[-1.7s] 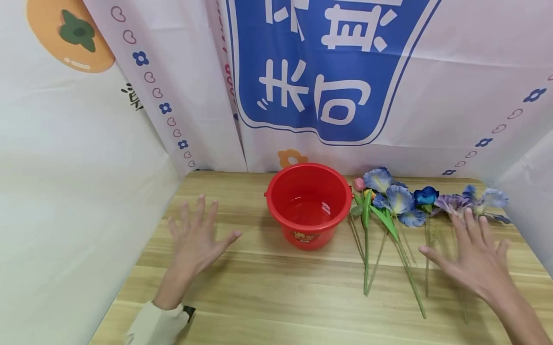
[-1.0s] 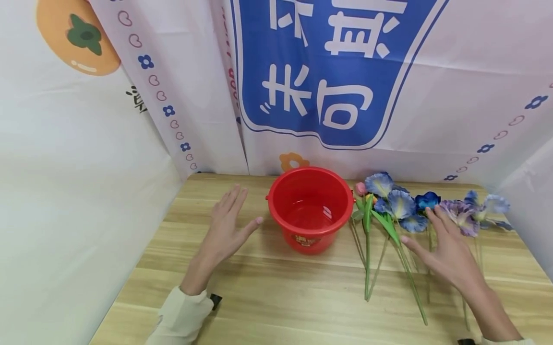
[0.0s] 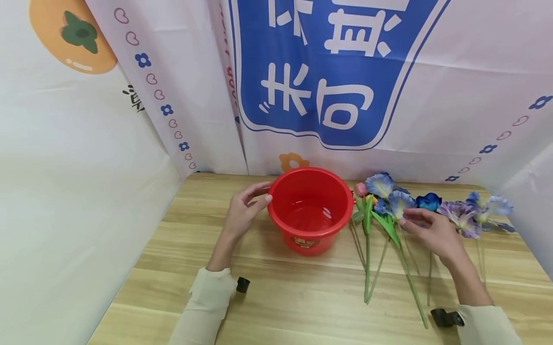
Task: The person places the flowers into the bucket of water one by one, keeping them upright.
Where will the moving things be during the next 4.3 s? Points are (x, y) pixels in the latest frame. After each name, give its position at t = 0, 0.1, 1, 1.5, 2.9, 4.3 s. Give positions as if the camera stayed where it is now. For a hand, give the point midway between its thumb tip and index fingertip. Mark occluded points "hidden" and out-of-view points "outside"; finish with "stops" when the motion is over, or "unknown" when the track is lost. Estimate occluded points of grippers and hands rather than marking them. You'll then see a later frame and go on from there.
blue iris flower: (382, 190) (382, 190) (382, 191) (394, 184) (390, 117) (301, 134)
right hand: (393, 215) (391, 218) (393, 228) (394, 224) (373, 173) (298, 179)

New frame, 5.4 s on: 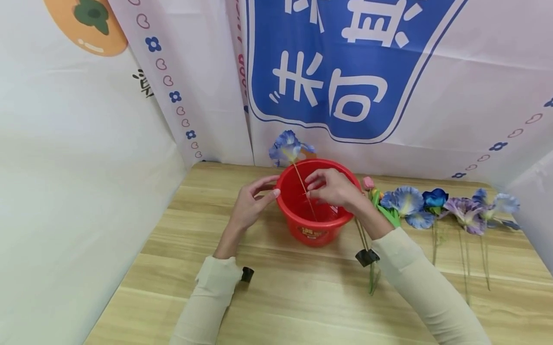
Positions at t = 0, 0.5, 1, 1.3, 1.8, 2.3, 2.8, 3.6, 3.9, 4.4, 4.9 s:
yellow-red tulip: (393, 219) (393, 219) (393, 219) (393, 219) (393, 219) (393, 219) (393, 219) (393, 219) (416, 237) (416, 235) (424, 227)
right hand: (300, 191) (313, 179) (352, 171) (376, 180) (395, 193) (411, 201) (411, 216) (400, 232) (397, 235) (397, 234) (401, 225)

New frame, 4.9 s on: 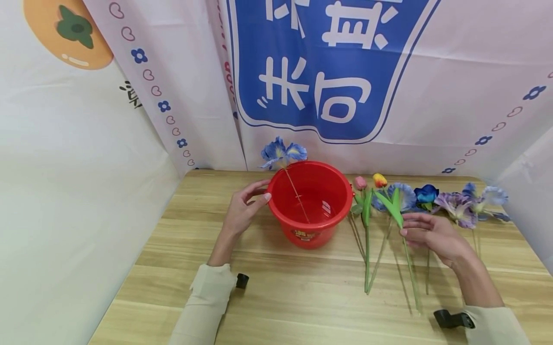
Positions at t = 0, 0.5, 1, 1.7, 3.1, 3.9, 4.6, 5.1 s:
yellow-red tulip: (401, 224) (405, 219) (409, 198) (399, 166) (365, 134) (329, 154) (312, 170) (309, 178)
right hand: (392, 223) (397, 218) (402, 199) (390, 164) (356, 132) (321, 152) (305, 169) (308, 172)

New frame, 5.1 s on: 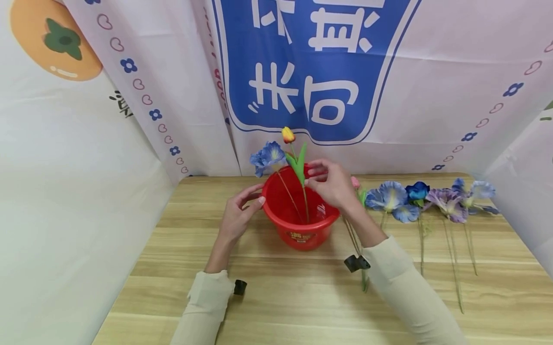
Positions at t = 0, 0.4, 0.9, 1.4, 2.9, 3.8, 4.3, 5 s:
red rose: (348, 225) (348, 225) (348, 225) (348, 225) (348, 225) (344, 220) (355, 205) (365, 185)
right hand: (300, 174) (325, 171) (357, 179) (364, 190) (343, 214) (338, 222) (348, 209) (356, 194)

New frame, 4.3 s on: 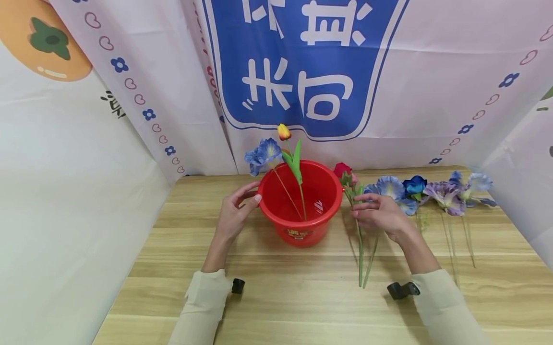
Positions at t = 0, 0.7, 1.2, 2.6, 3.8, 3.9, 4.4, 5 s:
red rose: (351, 201) (360, 181) (363, 168) (333, 134) (310, 164) (306, 172) (312, 191) (312, 191)
right hand: (345, 206) (353, 190) (354, 181) (323, 146) (306, 169) (305, 171) (327, 163) (365, 168)

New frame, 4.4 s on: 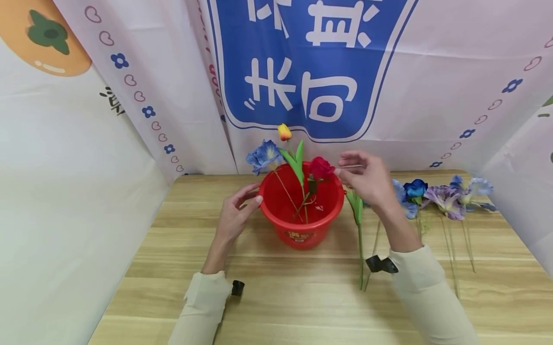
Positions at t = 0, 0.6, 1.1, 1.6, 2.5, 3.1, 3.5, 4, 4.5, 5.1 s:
blue iris flower: (398, 197) (398, 197) (398, 197) (398, 197) (385, 206) (393, 192) (395, 170) (381, 136) (353, 108) (324, 113)
right hand: (329, 165) (367, 170) (384, 185) (385, 200) (373, 218) (378, 204) (379, 181) (363, 151) (339, 129) (317, 132)

